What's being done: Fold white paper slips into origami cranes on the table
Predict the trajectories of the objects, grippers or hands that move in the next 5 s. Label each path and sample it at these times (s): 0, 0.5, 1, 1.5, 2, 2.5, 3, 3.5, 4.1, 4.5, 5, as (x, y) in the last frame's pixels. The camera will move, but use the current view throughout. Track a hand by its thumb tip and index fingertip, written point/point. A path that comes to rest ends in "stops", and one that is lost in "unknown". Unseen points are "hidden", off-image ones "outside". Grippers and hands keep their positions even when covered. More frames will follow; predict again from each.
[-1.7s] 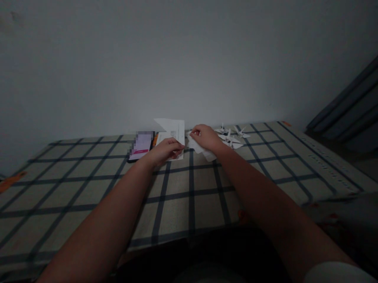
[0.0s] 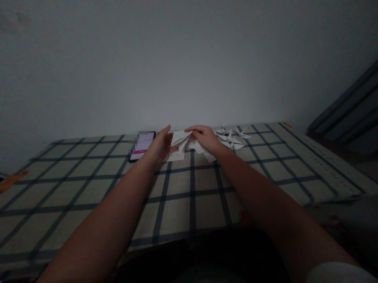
white printed paper slip: (181, 138) (182, 143) (183, 143) (178, 136) (182, 138) (181, 138) (181, 136) (196, 169) (200, 168) (184, 131) (187, 132)
left hand: (175, 129)/(181, 136) (184, 137)/(182, 139) (180, 136)/(181, 138) (172, 130)/(172, 130) (178, 133)/(178, 133) (178, 132)/(177, 134) (176, 134)/(179, 137) (186, 140)/(186, 140) (194, 166)/(193, 166) (181, 132)/(179, 137) (184, 139)/(182, 128)
right hand: (193, 134)/(184, 132) (185, 135)/(185, 138) (184, 136)/(185, 138) (187, 132)/(190, 136) (185, 130)/(191, 138) (185, 131)/(193, 140) (183, 134)/(184, 139) (187, 134)/(185, 137) (191, 128)/(189, 131) (190, 124)/(185, 133) (191, 131)/(193, 138)

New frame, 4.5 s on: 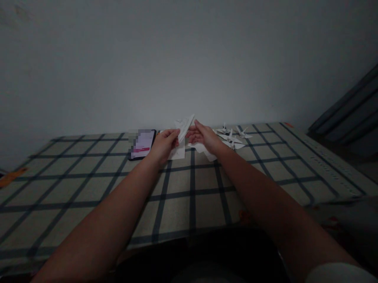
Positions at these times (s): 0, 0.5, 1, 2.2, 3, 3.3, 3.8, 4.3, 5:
left hand: (182, 130)/(180, 135) (184, 138)/(183, 126) (185, 137)/(183, 128) (178, 128)/(177, 133) (179, 131)/(176, 132) (176, 126)/(181, 129) (180, 139)/(186, 130) (177, 134)/(180, 130) (171, 126)/(183, 126)
right hand: (191, 122)/(186, 132) (192, 130)/(194, 136) (190, 125)/(190, 133) (186, 135)/(187, 139) unknown

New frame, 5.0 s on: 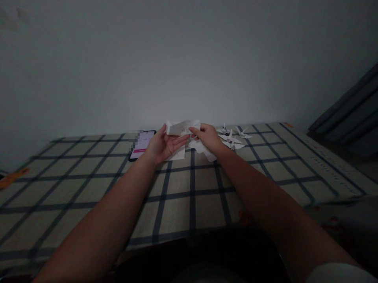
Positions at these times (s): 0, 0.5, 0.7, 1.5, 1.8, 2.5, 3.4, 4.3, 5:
white printed paper slip: (183, 128) (183, 128) (182, 128) (183, 129) (179, 129) (181, 135) (186, 141) (185, 143) (189, 141)
left hand: (170, 127)/(182, 127) (182, 131)/(182, 129) (181, 132)/(181, 127) (181, 131)/(181, 133) (181, 132)/(180, 133) (179, 130)/(178, 131) (183, 132)/(184, 137) (180, 130)/(180, 134) (183, 132)/(183, 139)

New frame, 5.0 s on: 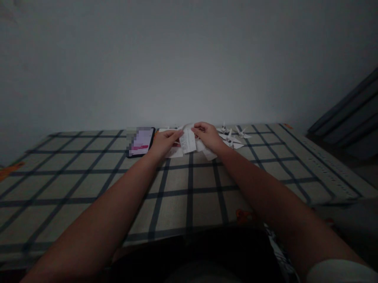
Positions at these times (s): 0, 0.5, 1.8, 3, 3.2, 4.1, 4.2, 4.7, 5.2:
white printed paper slip: (188, 139) (185, 135) (182, 131) (186, 127) (184, 125) (185, 132) (185, 132) (188, 137) (187, 136)
left hand: (183, 130)/(183, 136) (184, 133)/(183, 139) (179, 128)/(179, 133) (186, 134)/(185, 140) (186, 133)/(183, 139) (184, 133)/(183, 135) (185, 133)/(183, 136) (180, 133)/(183, 129) (187, 137)/(186, 138)
right hand: (191, 129)/(191, 129) (189, 129)/(191, 132) (188, 133)/(189, 137) (190, 130)/(194, 135) (190, 130)/(194, 135) (189, 133)/(193, 136) (189, 132)/(193, 134) (195, 131)/(189, 131) (195, 129)/(191, 129)

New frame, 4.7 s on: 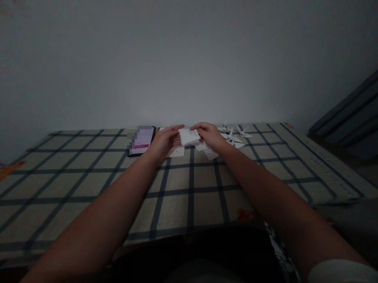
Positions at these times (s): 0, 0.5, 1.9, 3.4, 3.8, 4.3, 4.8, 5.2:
white printed paper slip: (188, 136) (188, 135) (192, 138) (186, 144) (185, 139) (187, 137) (187, 135) (185, 135)
left hand: (181, 132)/(184, 128) (188, 136)/(186, 137) (188, 137)/(186, 141) (185, 135)/(183, 138) (180, 130)/(179, 133) (181, 130)/(180, 134) (181, 130)/(180, 132) (181, 131)/(181, 130)
right hand: (195, 130)/(190, 130) (196, 128)/(192, 128) (190, 130)/(192, 134) (187, 135)/(188, 137) (192, 132)/(192, 134) (193, 128)/(195, 133) (193, 128)/(193, 129) (189, 136)/(185, 129)

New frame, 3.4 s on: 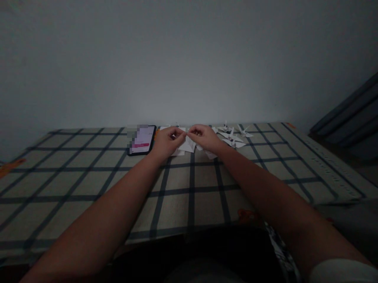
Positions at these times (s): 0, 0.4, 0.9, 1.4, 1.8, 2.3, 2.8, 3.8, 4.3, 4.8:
white printed paper slip: (187, 143) (186, 138) (188, 136) (188, 134) (186, 134) (191, 131) (187, 130) (188, 136) (184, 131) (181, 127)
left hand: (186, 134)/(184, 137) (181, 129)/(180, 132) (182, 129)/(181, 133) (182, 129)/(181, 131) (182, 130)/(182, 129) (186, 135)/(186, 131) (184, 131)/(181, 131) (191, 134)/(189, 131) (177, 130)/(180, 125) (178, 131)/(180, 125)
right hand: (188, 134)/(189, 136) (193, 131)/(193, 133) (194, 127)/(196, 132) (194, 127)/(194, 128) (190, 135)/(186, 128) (192, 127)/(189, 124) (191, 134)/(190, 120) (186, 141)/(191, 141) (194, 128)/(199, 126) (199, 132)/(190, 127)

